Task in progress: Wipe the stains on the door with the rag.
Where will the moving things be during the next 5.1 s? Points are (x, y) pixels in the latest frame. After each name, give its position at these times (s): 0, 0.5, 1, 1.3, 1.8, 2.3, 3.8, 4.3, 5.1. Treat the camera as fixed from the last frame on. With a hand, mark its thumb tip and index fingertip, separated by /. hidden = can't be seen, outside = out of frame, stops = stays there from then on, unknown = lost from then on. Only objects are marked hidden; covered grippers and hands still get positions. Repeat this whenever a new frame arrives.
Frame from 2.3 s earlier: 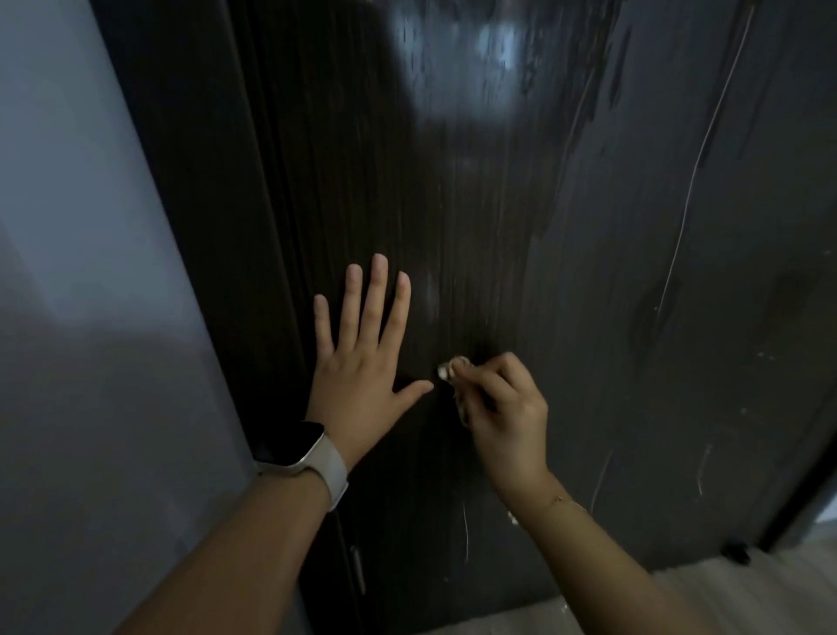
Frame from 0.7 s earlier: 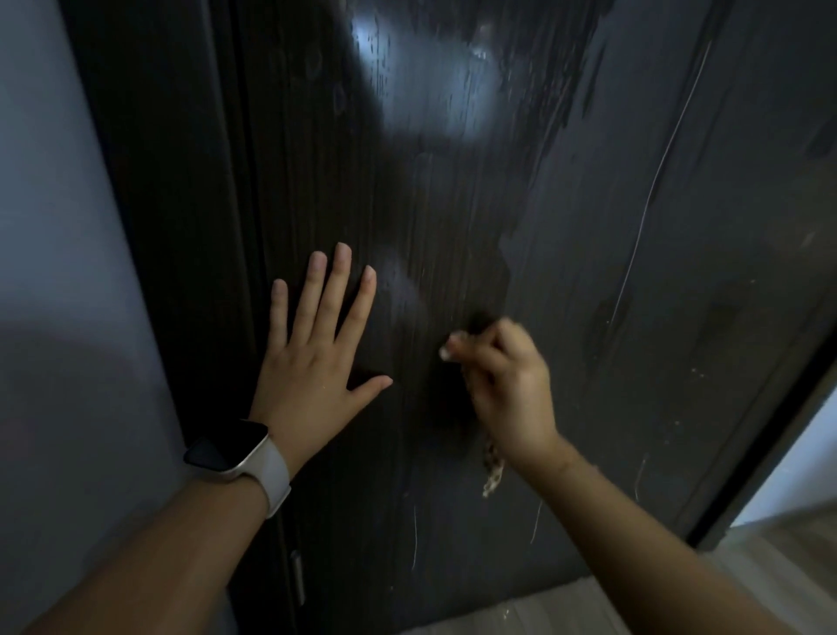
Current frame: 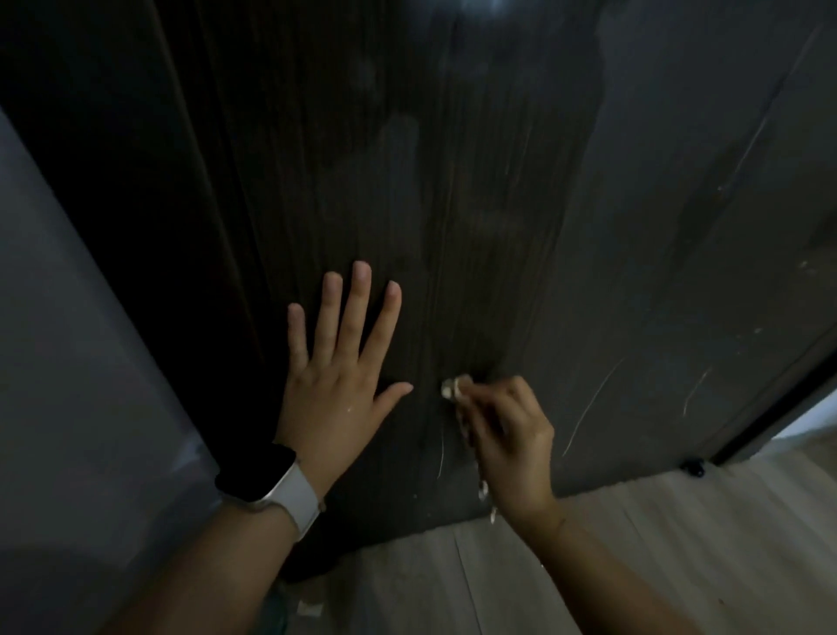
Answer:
beige checkered rag: (459, 406) (431, 497) (438, 505) (437, 471) (449, 524) (417, 508) (448, 364) (440, 451) (450, 359)
left hand: (400, 376)/(386, 273) (410, 372)/(389, 271) (411, 373)/(390, 273) (411, 371)/(385, 269) (388, 441)/(394, 382) (391, 440)/(395, 384) (322, 440)/(255, 373) (299, 447)/(255, 378) (275, 448)/(228, 351)
right hand: (466, 396)/(463, 387) (439, 475)/(441, 478) (442, 487)/(445, 494) (451, 446)/(454, 456) (468, 515)/(456, 516) (422, 499)/(424, 502) (449, 363)/(454, 344) (393, 487)/(385, 479) (380, 391)/(372, 380)

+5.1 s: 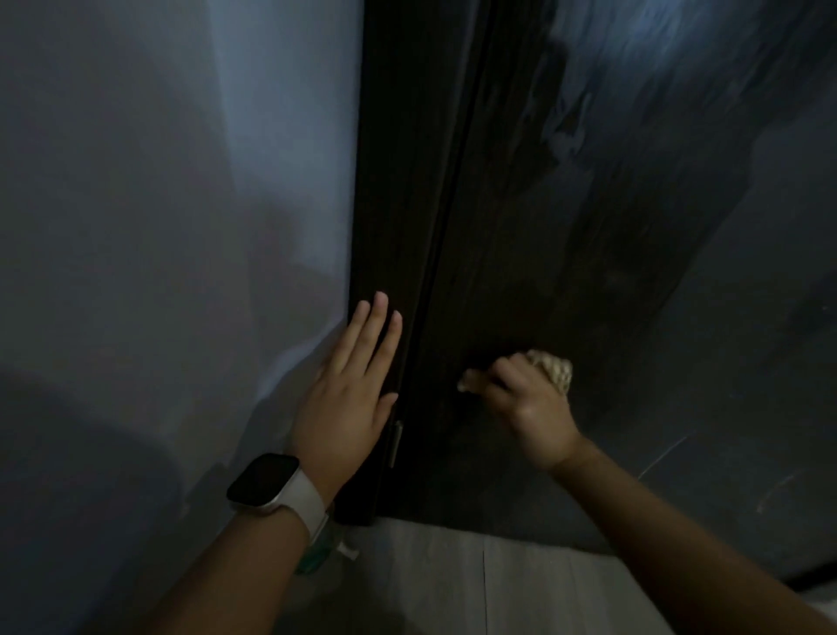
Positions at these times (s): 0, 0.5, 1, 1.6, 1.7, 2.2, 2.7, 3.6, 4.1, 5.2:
beige checkered rag: (544, 371) (564, 306) (759, 109) (606, 69) (578, 194) outside outside outside outside outside
left hand: (393, 394)/(391, 313) (399, 400)/(393, 311) (406, 353)/(398, 272) (405, 358)/(398, 275) (405, 360)/(398, 275) (569, 302)/(594, 208) outside outside outside outside
right hand: (481, 378)/(475, 370) (483, 296)/(488, 307) (623, 67)/(618, 102) (550, 40)/(555, 75) (482, 197)/(486, 202) outside/(829, 173) outside outside outside (834, 306)/(833, 315)

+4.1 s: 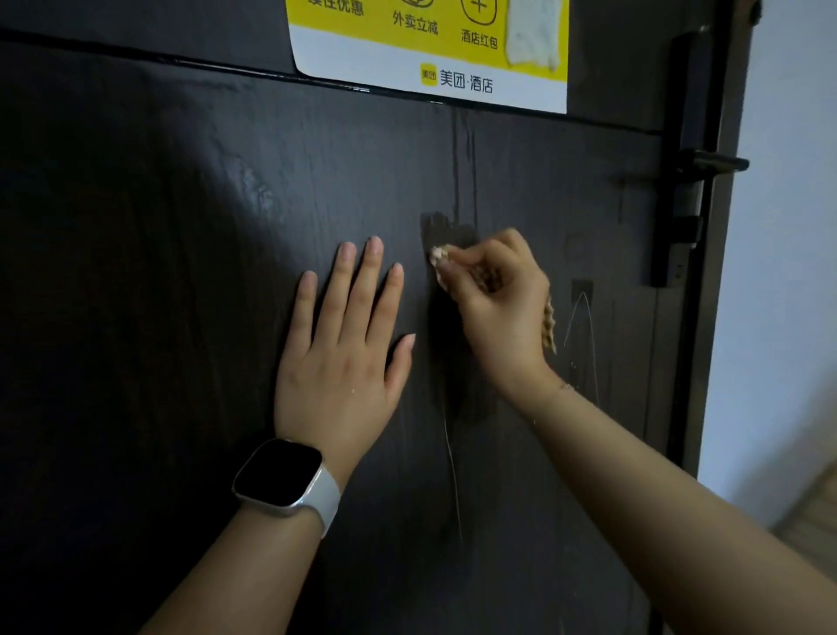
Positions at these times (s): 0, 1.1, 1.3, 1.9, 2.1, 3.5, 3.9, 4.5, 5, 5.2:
beige checkered rag: (487, 276) (463, 555) (466, 443) (498, 447) (469, 540) (495, 344) (527, 232) (543, 224) (551, 160) (564, 185)
left hand: (403, 327)/(386, 257) (408, 325)/(390, 254) (406, 327)/(388, 257) (408, 325)/(389, 255) (406, 328)/(387, 258) (299, 296)/(287, 219) (300, 296)/(288, 216) (300, 295)/(278, 211) stops
right hand: (447, 261)/(452, 270) (460, 552)/(461, 565) (461, 439)/(467, 455) (484, 436)/(481, 443) (394, 545)/(390, 543) (422, 297)/(428, 322) (515, 196)/(515, 226) (473, 125)/(472, 150) (531, 94)/(534, 131) (480, 90)/(484, 121)

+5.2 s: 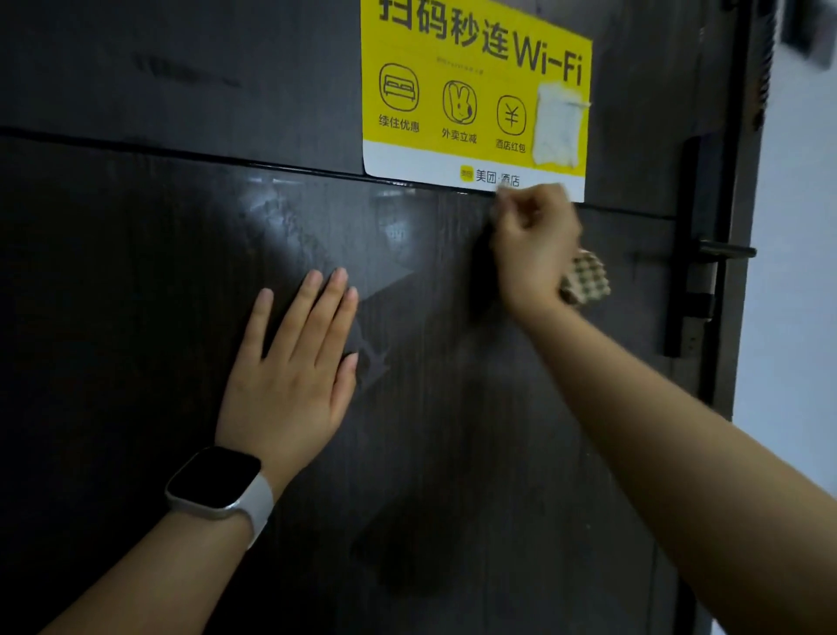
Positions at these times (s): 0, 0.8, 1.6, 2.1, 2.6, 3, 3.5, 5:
beige checkered rag: (575, 270) (306, 228) (422, 315) (388, 432) (352, 627) (444, 513) outside outside
left hand: (346, 348)/(336, 280) (269, 339)/(244, 283) (273, 343)/(253, 271) (277, 346)/(254, 274) (292, 376)/(299, 320) (373, 543)/(378, 486) (425, 618)/(448, 569) outside/(445, 578)
right hand: (507, 190)/(510, 213) (229, 185)/(243, 204) (345, 284)/(353, 291) (364, 425)/(370, 432) (337, 626)/(332, 620) (444, 506)/(444, 497) outside outside

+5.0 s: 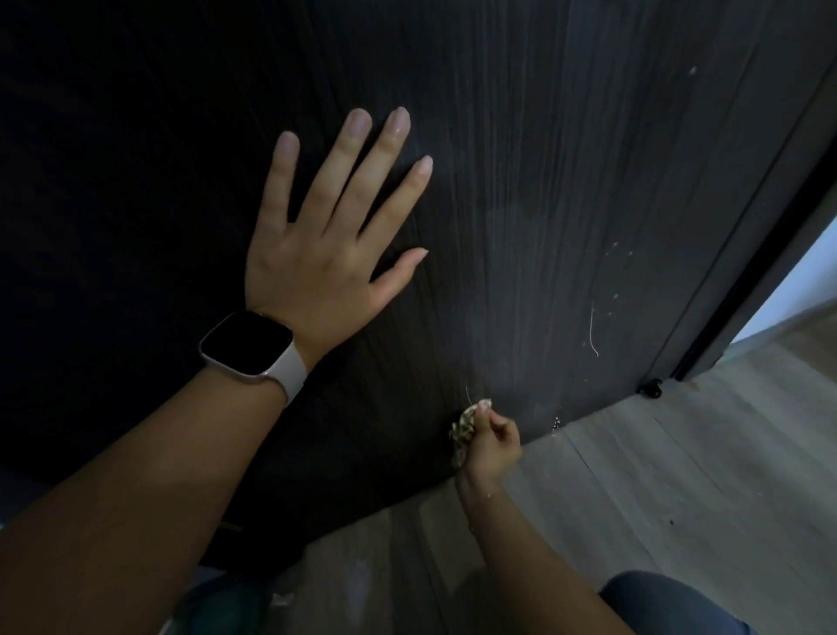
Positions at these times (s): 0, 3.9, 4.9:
beige checkered rag: (468, 427) (537, 308) (628, 236)
right hand: (477, 404)/(479, 416) (524, 270)/(533, 267) (627, 230)/(632, 229)

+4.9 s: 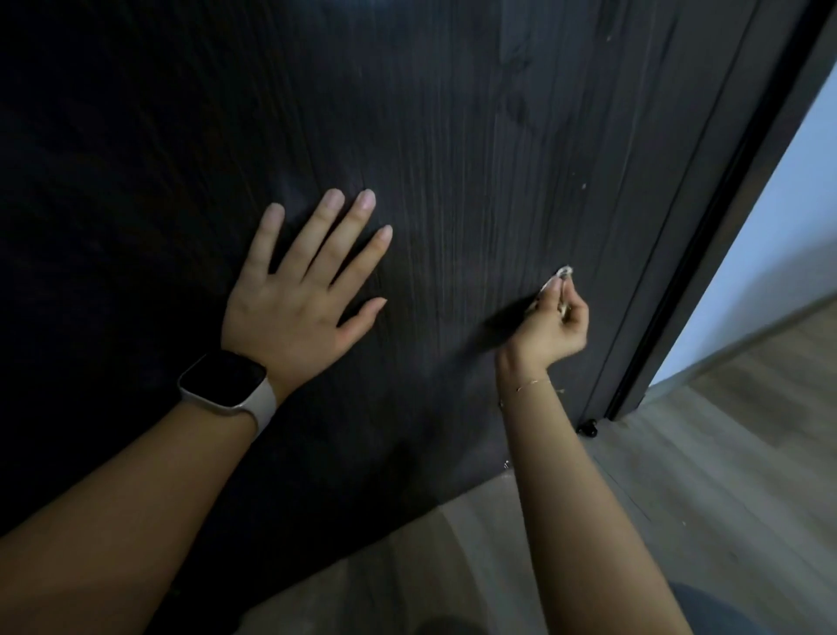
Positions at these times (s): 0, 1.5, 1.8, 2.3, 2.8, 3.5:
beige checkered rag: (553, 293) (535, 366) (523, 371) (507, 375) (526, 393) (515, 382)
left hand: (378, 286)/(376, 214) (499, 282)/(526, 222) (498, 282)/(524, 224) (500, 285)/(525, 226) (501, 280)/(524, 222) (502, 286)/(527, 229)
right hand: (552, 289)/(556, 288) (530, 353)/(539, 352) (525, 364)/(533, 360) (497, 356)/(506, 357) (534, 381)/(536, 384) (504, 365)/(512, 364)

